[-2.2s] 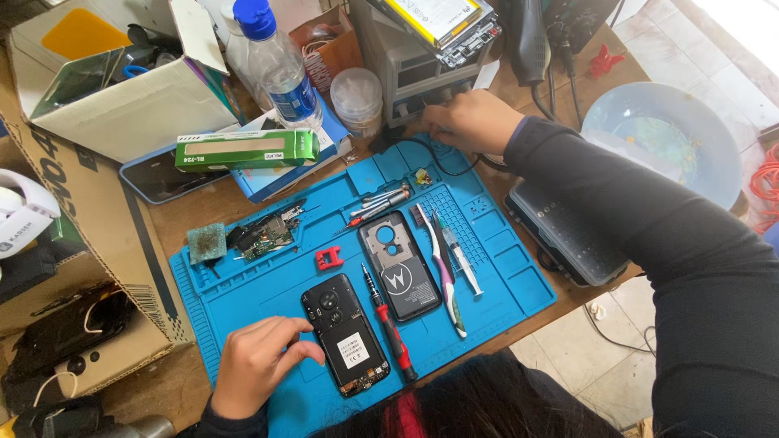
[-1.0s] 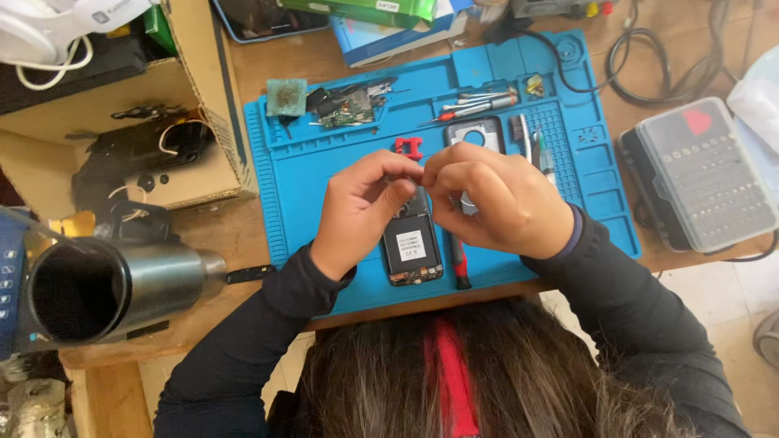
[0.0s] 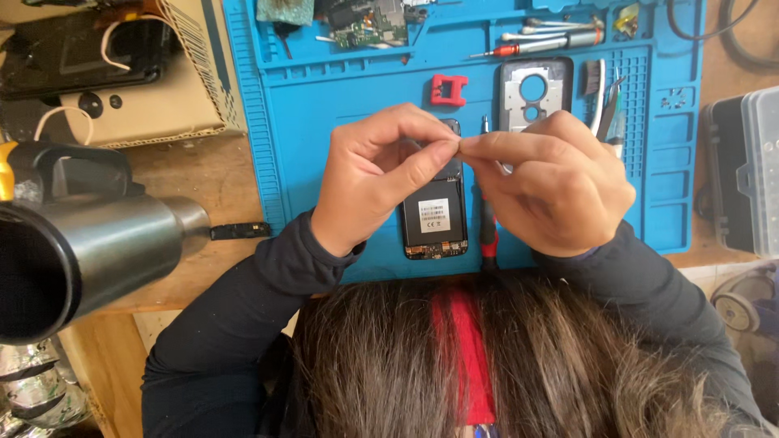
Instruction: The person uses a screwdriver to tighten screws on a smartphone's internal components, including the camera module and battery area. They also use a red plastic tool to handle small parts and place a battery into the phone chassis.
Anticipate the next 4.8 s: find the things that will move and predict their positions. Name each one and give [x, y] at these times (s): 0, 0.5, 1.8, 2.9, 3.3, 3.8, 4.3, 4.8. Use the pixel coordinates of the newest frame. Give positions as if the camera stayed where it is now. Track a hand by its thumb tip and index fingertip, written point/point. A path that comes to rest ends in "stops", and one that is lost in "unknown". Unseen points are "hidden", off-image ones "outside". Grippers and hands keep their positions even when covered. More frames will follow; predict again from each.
red and black screwdriver: [487, 217] [487, 217] [489, 180] [625, 188] [622, 188] [623, 179] [628, 170] [490, 101]
tiny metal screw: [460, 145] [456, 145] [426, 142] [452, 154] [449, 151] [455, 149] [473, 138] [409, 140]
left hand: [449, 148]/[453, 149] [446, 150]/[445, 154] [426, 133]/[420, 151] [440, 145]/[440, 155] [438, 144]/[441, 151] [445, 150]/[450, 151] [421, 109]/[431, 102] [331, 72]/[357, 84]
right hand: [475, 146]/[521, 184] [474, 144]/[515, 181] [502, 205]/[479, 213] [683, 219]/[689, 179] [674, 217]/[685, 181] [678, 206]/[685, 165] [688, 200]/[706, 151] [461, 122]/[488, 86]

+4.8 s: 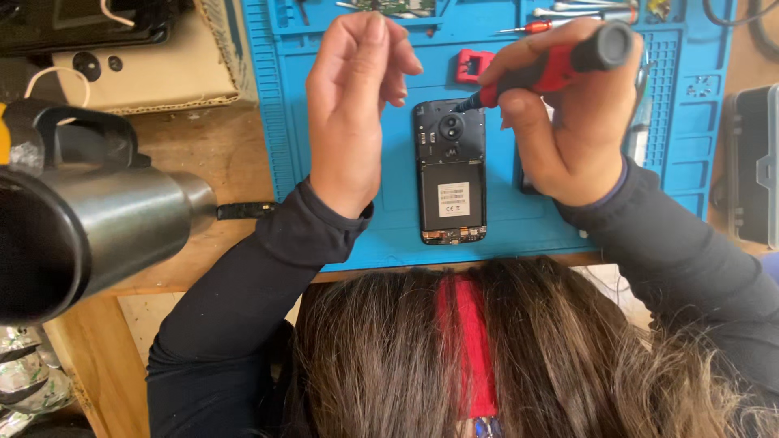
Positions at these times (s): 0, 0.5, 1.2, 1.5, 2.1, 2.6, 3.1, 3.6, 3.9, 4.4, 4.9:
red and black screwdriver: [542, 72] [518, 67] hidden hidden [494, 74] hidden hidden hidden hidden [487, 93] hidden
tiny metal screw: [452, 112] [434, 107] hidden hidden hidden hidden hidden hidden hidden hidden hidden
left hand: [378, 30]/[400, 48] [380, 48]/[400, 53] [507, 112]/[551, 62] [526, 58]/[563, 27] [500, 48]/[536, 32] [505, 63]/[531, 43] [484, 37]/[523, 42] [507, 55]/[554, 60] [509, 65]/[551, 62] [507, 46]/[541, 43] [512, 60]/[538, 48]
right hand: [512, 93]/[546, 54] [491, 83]/[520, 52] [492, 80]/[518, 60] [469, 105]/[487, 68] [454, 94]/[478, 88] [429, 135]/[505, 46] [465, 143]/[445, 98] [483, 94]/[479, 109] [462, 142]/[463, 38] [476, 101]/[461, 35] [438, 126]/[499, 54]

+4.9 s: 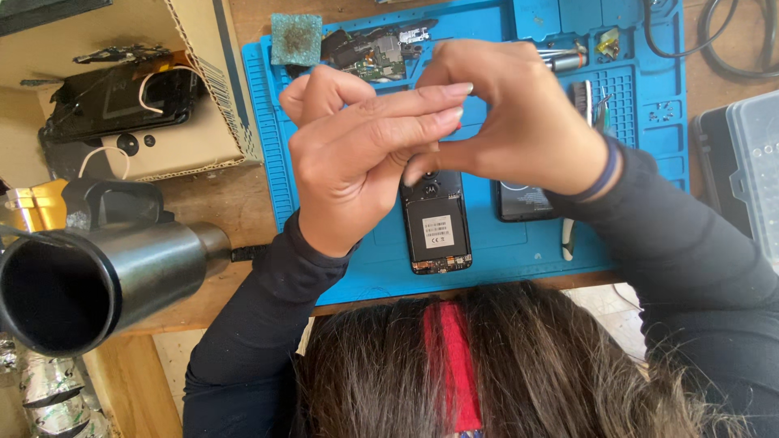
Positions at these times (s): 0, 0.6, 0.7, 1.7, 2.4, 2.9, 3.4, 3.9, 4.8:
red and black screwdriver: hidden hidden hidden [428, 144] [425, 146] [473, 154] [522, 163] [485, 190] [487, 202]
left hand: [440, 122]/[451, 115] [428, 126]/[459, 117] [423, 125]/[462, 119] [425, 130]/[458, 115] [430, 124]/[461, 115] [437, 124]/[464, 118] [421, 116]/[409, 33] [494, 125]/[481, 74] [474, 113]/[466, 72]
right hand: [397, 174]/[437, 115] [431, 156]/[409, 125] [434, 139]/[427, 125] [426, 160]/[400, 70] [420, 156]/[417, 104] [408, 175]/[447, 118] [521, 208]/[535, 199] [512, 251]/[502, 247] outside

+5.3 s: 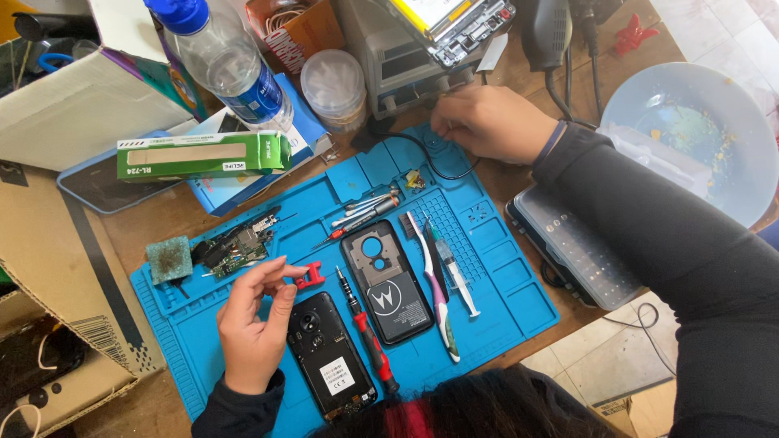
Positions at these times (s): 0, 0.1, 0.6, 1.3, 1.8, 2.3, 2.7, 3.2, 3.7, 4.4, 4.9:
red and black screwdriver: [365, 331] [365, 331] [365, 331] [365, 331] [365, 331] [365, 331] [365, 331] [365, 331] [364, 323] [397, 273] [385, 298]
tiny metal screw: hidden hidden hidden hidden hidden [277, 327] [279, 322] [251, 349] [233, 346] [261, 317] [267, 328]
left hand: [292, 288]/[282, 260] [292, 288]/[283, 260] [293, 288]/[286, 260] [293, 294]/[286, 266] [283, 339]/[288, 320] [265, 350]/[264, 355] [259, 333]/[269, 334] [245, 350]/[249, 346] [221, 349]/[241, 341] [252, 316]/[256, 317] [258, 328]/[261, 327]
right hand: [450, 133]/[441, 130] [448, 132]/[441, 131] [454, 125]/[441, 132] [456, 127]/[442, 139] [418, 199]/[409, 218] [290, 333]/[288, 311] [288, 318]/[310, 294] [309, 335]/[306, 318] [363, 362]/[371, 359] [374, 288]/[387, 262] [368, 314]/[388, 288]

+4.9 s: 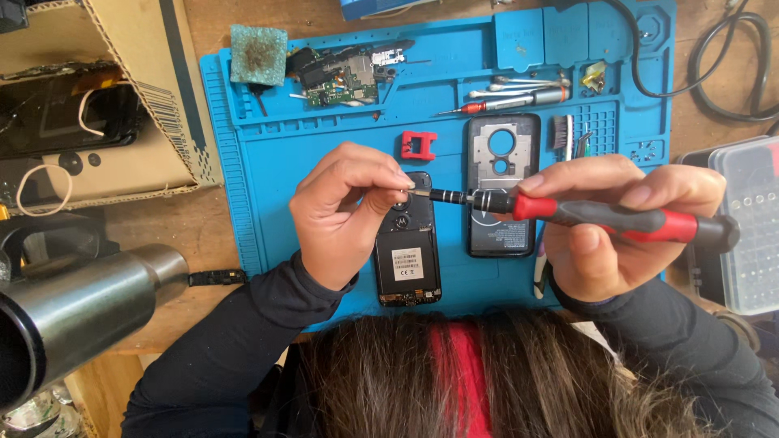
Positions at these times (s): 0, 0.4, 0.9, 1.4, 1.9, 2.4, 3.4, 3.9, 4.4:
red and black screwdriver: [566, 212] [562, 215] [556, 213] [561, 204] [567, 194] [568, 180] [570, 185] stops
left hand: [401, 187]/[401, 186] [403, 182]/[401, 188] [400, 184]/[396, 185] [404, 192]/[400, 188] [389, 173]/[391, 167] [416, 190]/[416, 185] [412, 202]/[417, 188] [410, 194]/[416, 188] [412, 192]/[418, 185]
right hand: [590, 227]/[633, 203] [583, 229]/[631, 207] [579, 228]/[622, 213] [589, 225]/[627, 202] [597, 215]/[630, 189] [594, 196]/[631, 170] [600, 202]/[633, 174] stops

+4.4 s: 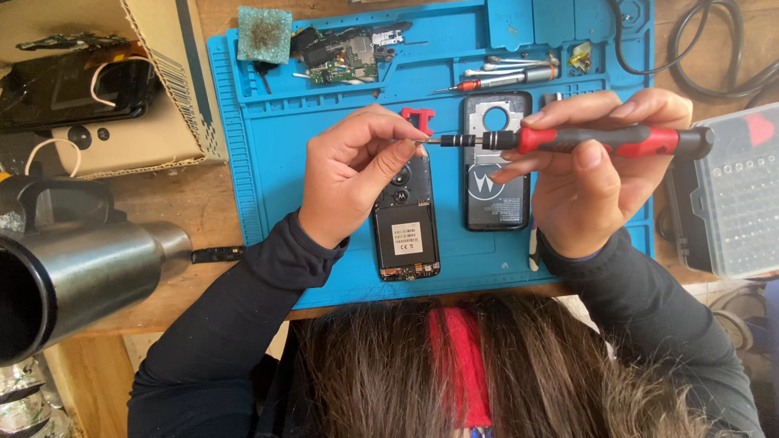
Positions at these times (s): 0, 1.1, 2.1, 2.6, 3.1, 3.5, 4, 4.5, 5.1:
red and black screwdriver: [564, 140] [562, 147] [477, 166] [384, 117] [371, 112] [360, 157] [346, 147] [354, 156] [357, 162]
tiny metal screw: [422, 141] [418, 140] [373, 156] hidden hidden hidden hidden hidden hidden
left hand: [415, 145]/[420, 141] [408, 141]/[419, 139] [315, 81]/[331, 105] [226, 104]/[286, 143] [241, 88]/[290, 138] [326, 145]/[338, 113] [365, 125]/[355, 118] [364, 131]/[366, 123] [371, 133]/[372, 133]
right hand: [594, 141]/[624, 115] [583, 154]/[622, 128] [456, 164]/[476, 141] [357, 133]/[367, 103] [346, 128]/[353, 94] [343, 132]/[337, 103] [346, 180]/[374, 126] [351, 184]/[343, 96] [350, 160]/[374, 141]

